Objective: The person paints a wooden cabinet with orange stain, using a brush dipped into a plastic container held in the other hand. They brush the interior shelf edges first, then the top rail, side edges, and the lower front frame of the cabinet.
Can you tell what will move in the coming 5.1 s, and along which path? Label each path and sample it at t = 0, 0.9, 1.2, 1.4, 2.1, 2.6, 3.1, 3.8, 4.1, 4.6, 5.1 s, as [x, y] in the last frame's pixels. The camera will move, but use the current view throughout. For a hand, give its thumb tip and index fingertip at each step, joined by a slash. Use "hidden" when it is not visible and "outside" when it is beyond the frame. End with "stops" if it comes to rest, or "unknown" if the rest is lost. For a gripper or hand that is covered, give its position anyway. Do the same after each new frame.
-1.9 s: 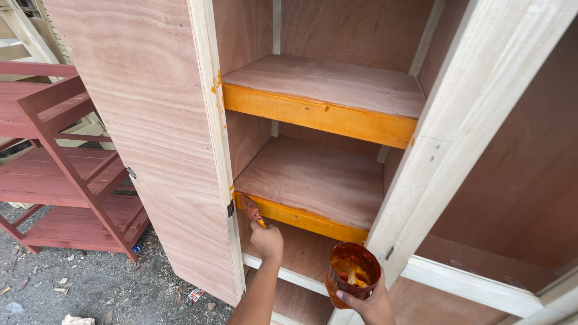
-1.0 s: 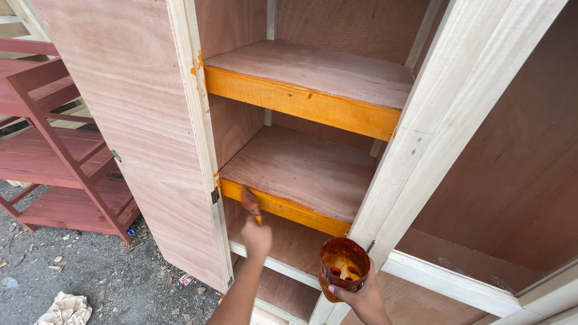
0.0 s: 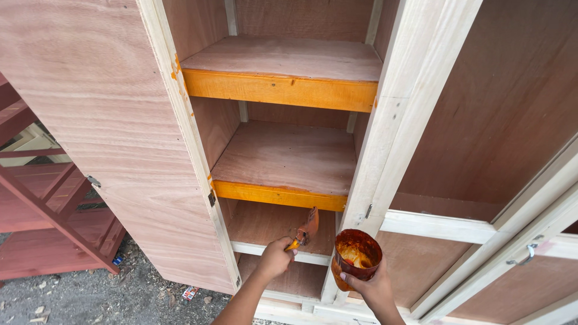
cloth-wrapped brush with yellow handle: [302, 237] [292, 251] [295, 252] [303, 242] [311, 244] [299, 243] [316, 241] [304, 242] [310, 241] [297, 247] [245, 237]
cut plastic bottle of orange stain: [356, 258] [324, 296] [320, 287] [321, 280] [331, 285] [322, 280] [333, 290] [329, 278] [331, 281] [323, 276] [307, 273]
left hand: [297, 249]/[297, 248] [283, 258]/[285, 255] [291, 252]/[294, 246] [301, 244]/[302, 241] [313, 241]/[313, 240] [301, 243]/[301, 245] [319, 239]/[318, 239] [305, 240]/[302, 243] [312, 239]/[311, 243] [297, 250]/[296, 251] [248, 244]/[246, 242]
right hand: [343, 273]/[367, 248] [305, 301]/[340, 287] [303, 290]/[333, 276] [305, 283]/[335, 269] [317, 290]/[345, 279] [308, 288]/[333, 275] [318, 297]/[346, 285] [315, 284]/[340, 274] [315, 288]/[340, 277] [309, 284]/[333, 271] [294, 284]/[316, 267]

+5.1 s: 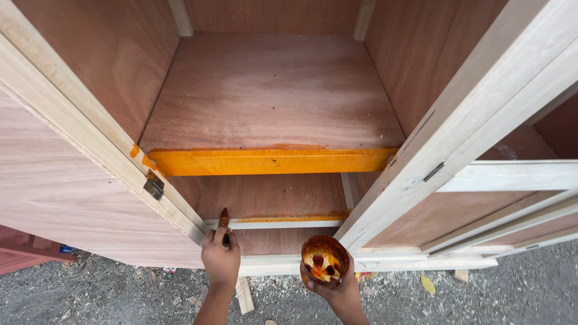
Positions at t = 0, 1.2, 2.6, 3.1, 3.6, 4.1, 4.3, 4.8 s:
cloth-wrapped brush with yellow handle: [224, 226] [268, 241] [233, 226] [211, 218] [216, 222] [288, 235] [280, 253] [278, 294]
cut plastic bottle of orange stain: [324, 262] [347, 260] [319, 237] [321, 226] [318, 232] [339, 244] [343, 252] [339, 265]
left hand: [231, 234]/[227, 232] [271, 266]/[276, 259] [256, 241]/[249, 230] [228, 221]/[222, 220] [229, 229]/[225, 227] [295, 248]/[291, 243] [266, 263]/[269, 259] [253, 300]/[266, 298]
right hand: [309, 282]/[335, 250] [331, 278]/[356, 250] [309, 258]/[324, 225] [318, 253]/[324, 215] [316, 258]/[321, 221] [331, 266]/[347, 230] [331, 271]/[350, 240] [324, 285]/[347, 255]

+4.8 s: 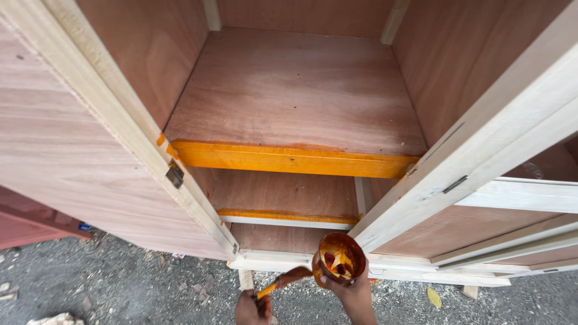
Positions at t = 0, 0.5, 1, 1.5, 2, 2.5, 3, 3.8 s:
cloth-wrapped brush with yellow handle: [279, 283] [270, 264] [274, 239] [244, 235] [239, 234] [277, 239] [349, 257] [249, 244]
cut plastic bottle of orange stain: [340, 260] [340, 259] [329, 254] [332, 254] [342, 258] [363, 261] [385, 270] [345, 286]
left hand: [255, 286]/[267, 285] [281, 279]/[278, 275] [285, 251]/[279, 241] [258, 246]/[251, 237] [250, 243]/[248, 236] [291, 249]/[282, 240] [349, 268]/[345, 255] [242, 258]/[237, 260]
right hand: [323, 277]/[349, 251] [326, 280]/[347, 249] [318, 277]/[334, 239] [321, 276]/[335, 243] [332, 280]/[346, 245] [352, 281]/[366, 246] [373, 292]/[390, 257] [327, 301]/[357, 273]

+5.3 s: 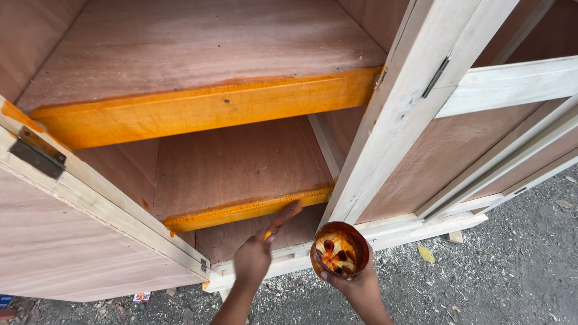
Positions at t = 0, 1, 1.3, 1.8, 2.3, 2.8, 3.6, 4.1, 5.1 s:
cloth-wrapped brush with yellow handle: [275, 227] [222, 237] [224, 220] [166, 180] hidden hidden hidden hidden hidden
cut plastic bottle of orange stain: [340, 252] [326, 246] [329, 208] [360, 138] outside hidden hidden hidden outside
left hand: [270, 238]/[264, 232] [216, 253]/[208, 259] [206, 238]/[203, 230] [55, 190]/[119, 171] unknown
right hand: [322, 272]/[351, 239] [307, 273]/[337, 230] [311, 241]/[345, 189] [341, 188]/[380, 108] outside unknown

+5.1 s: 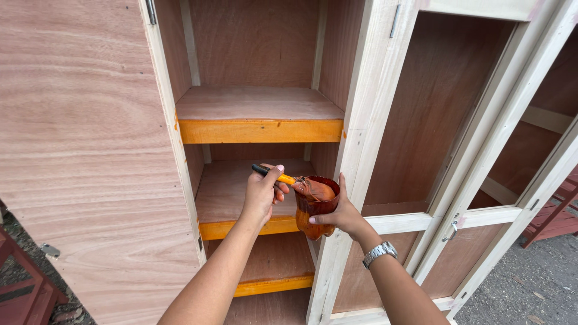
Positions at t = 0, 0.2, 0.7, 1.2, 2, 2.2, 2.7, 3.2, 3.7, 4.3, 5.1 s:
cloth-wrapped brush with yellow handle: [294, 182] [295, 180] [292, 183] [293, 190] [301, 192] [294, 151] [313, 70] [332, 14] [335, 79] [279, 102] [299, 151]
cut plastic bottle of orange stain: [317, 208] [317, 207] [314, 207] [318, 211] [321, 223] [345, 203] [374, 145] [390, 127] [369, 136] [313, 144] [285, 171]
left hand: [280, 167]/[280, 174] [281, 166]/[282, 173] [277, 170]/[278, 176] [276, 177]/[276, 183] [286, 179]/[286, 184] [275, 142]/[275, 146] [296, 78]/[302, 79] [313, 23]/[320, 25] [311, 63]/[309, 70] [280, 92]/[268, 90] [253, 116]/[247, 126]
right hand: [311, 221]/[345, 174] [313, 217]/[344, 171] [309, 218]/[339, 175] [310, 230]/[326, 192] [312, 235]/[333, 203] [335, 212]/[354, 183] [368, 152]/[386, 125] [381, 130]/[408, 107] [362, 142]/[384, 110] [305, 159]/[321, 117] [275, 182]/[291, 147]

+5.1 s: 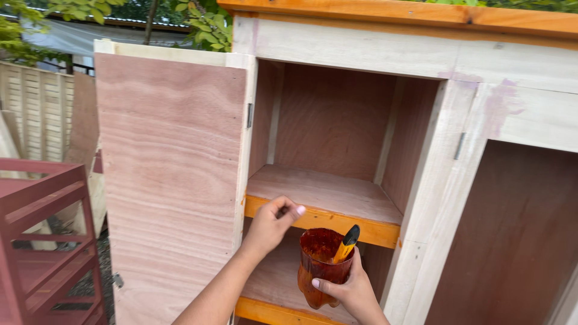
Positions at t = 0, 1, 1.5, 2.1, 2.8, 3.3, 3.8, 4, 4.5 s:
cloth-wrapped brush with yellow handle: [343, 250] [220, 243] [222, 258] [202, 261] outside outside outside outside outside
cut plastic bottle of orange stain: [325, 267] [198, 260] [199, 275] [179, 277] outside outside outside outside outside
plywood-panel cabinet door: [172, 203] [172, 203] [169, 205] [164, 208] [139, 267] outside [284, 305] [299, 287] [309, 251]
left hand: [303, 208]/[296, 216] [108, 192]/[91, 194] [115, 196]/[117, 205] [102, 197]/[99, 206] [30, 268]/[50, 270] outside/[180, 324] outside/[334, 322] outside/[359, 302] [399, 271]/[366, 257]
right hand: [312, 277]/[336, 243] [178, 270]/[223, 238] [180, 290]/[223, 252] [158, 292]/[204, 253] outside outside outside outside outside/[454, 324]

